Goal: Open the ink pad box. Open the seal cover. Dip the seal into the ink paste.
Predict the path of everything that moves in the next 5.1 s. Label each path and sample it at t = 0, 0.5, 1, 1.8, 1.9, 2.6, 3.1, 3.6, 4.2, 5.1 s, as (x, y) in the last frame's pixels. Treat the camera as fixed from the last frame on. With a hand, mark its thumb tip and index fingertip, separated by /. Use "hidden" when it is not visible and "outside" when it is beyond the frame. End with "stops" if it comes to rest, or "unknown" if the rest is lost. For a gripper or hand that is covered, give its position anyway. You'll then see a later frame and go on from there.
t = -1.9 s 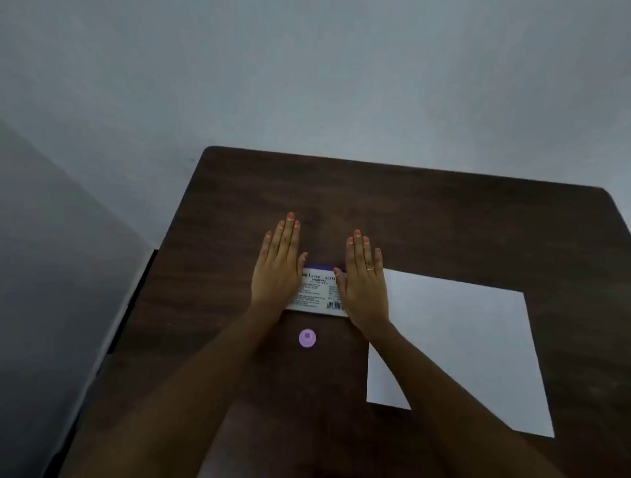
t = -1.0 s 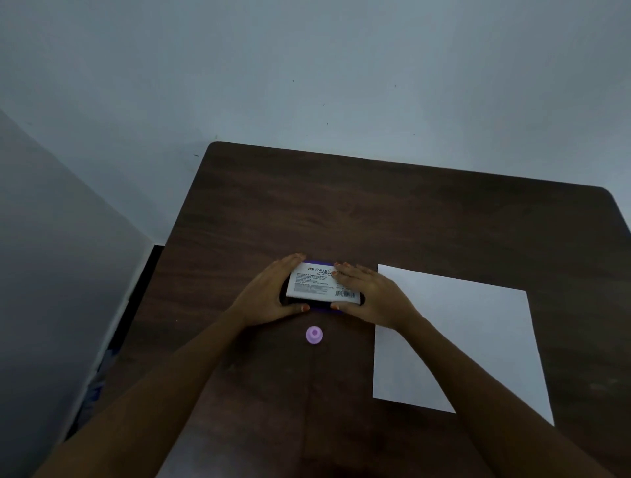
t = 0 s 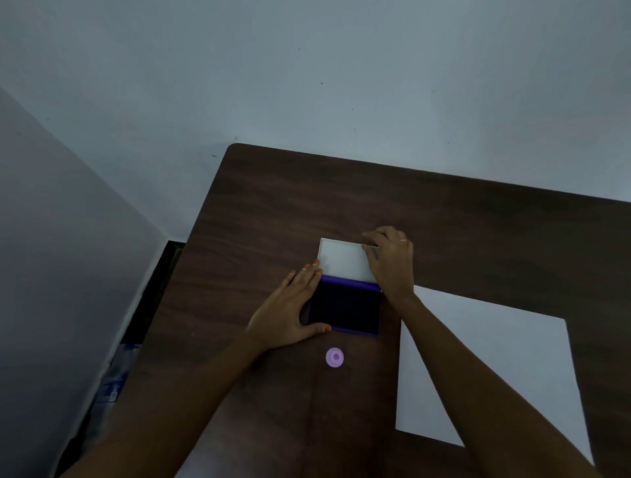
small pink seal stamp: (335, 357) (335, 357) (341, 346) (364, 336) (374, 330) (365, 304) (330, 290) (327, 291) (343, 282) (476, 285)
round seal cover with yellow smiley: hidden hidden (331, 348) (333, 331) (328, 339) (333, 355) stops
left hand: (333, 324)/(322, 264) (295, 318)/(303, 299) (321, 364)/(323, 336) (336, 342)/(332, 322) (334, 349)/(330, 328) (328, 344)/(319, 313) (331, 325)/(314, 267) (331, 325)/(317, 270) (332, 326)/(316, 269) (429, 318)/(428, 293)
right hand: (369, 248)/(368, 237) (323, 339)/(324, 323) (334, 345)/(338, 332) (366, 336)/(361, 331) (375, 332)/(365, 324) (372, 303)/(367, 294) (329, 284)/(333, 278) (324, 289)/(328, 278) (339, 279)/(347, 269) (482, 288)/(474, 283)

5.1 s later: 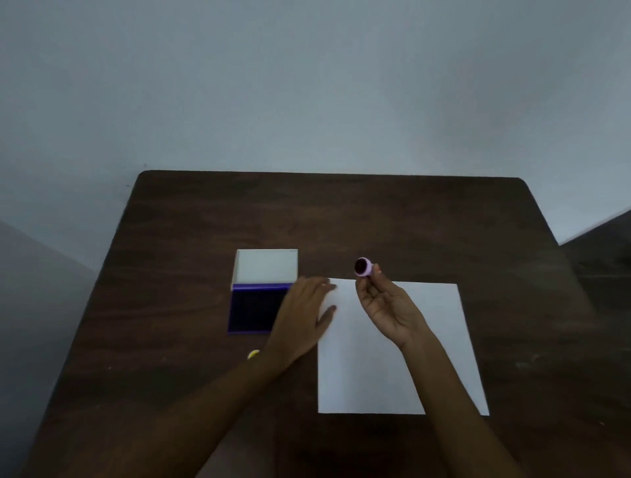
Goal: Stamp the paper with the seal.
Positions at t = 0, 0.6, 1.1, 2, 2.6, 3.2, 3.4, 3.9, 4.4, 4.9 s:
small pink seal stamp: (364, 267) (492, 287) (464, 287) (454, 290) (453, 290) (497, 283) (511, 283) (505, 280) (488, 272) (337, 294)
left hand: (335, 305)/(333, 282) (465, 319)/(442, 275) (468, 320)/(439, 279) (470, 315)/(441, 285) (469, 315)/(439, 288) (463, 321)/(437, 273) (463, 321)/(436, 274) (464, 320)/(438, 270) (436, 298)/(421, 261) (292, 332)/(280, 298)
right hand: (370, 269)/(362, 265) (494, 289)/(492, 283) (461, 282)/(464, 282) (453, 288)/(457, 285) (451, 289)/(456, 285) (498, 291)/(498, 286) (508, 292)/(510, 287) (505, 287)/(503, 283) (486, 275)/(483, 273) (343, 296)/(335, 290)

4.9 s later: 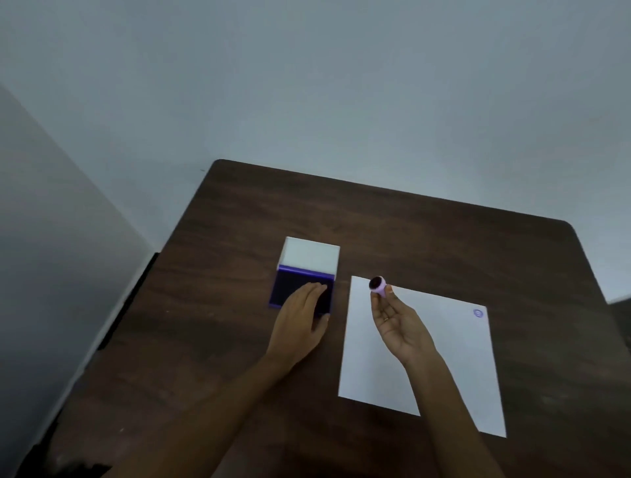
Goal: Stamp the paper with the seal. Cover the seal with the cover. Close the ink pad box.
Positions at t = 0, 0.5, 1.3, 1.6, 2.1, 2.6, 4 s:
purple ink pad box with white hinged lid: (307, 274) (307, 274) (307, 274) (307, 274) (307, 274) (307, 274) (305, 288)
small pink seal stamp: (378, 285) (314, 304) (308, 303) (306, 302) (298, 318) (293, 321) (293, 321)
round seal cover with yellow smiley: (291, 332) (291, 333) (296, 304) (296, 304) hidden hidden hidden
left hand: (327, 315)/(323, 282) (293, 341)/(295, 318) (291, 306)/(298, 302) (296, 306)/(302, 303) (257, 284)/(269, 295) (267, 258)/(269, 251) (269, 296)/(272, 284)
right hand: (383, 288)/(376, 282) (319, 304)/(315, 299) (307, 301)/(309, 296) (301, 299)/(308, 294) (294, 313)/(295, 310) (325, 277)/(327, 272) (328, 306)/(327, 297)

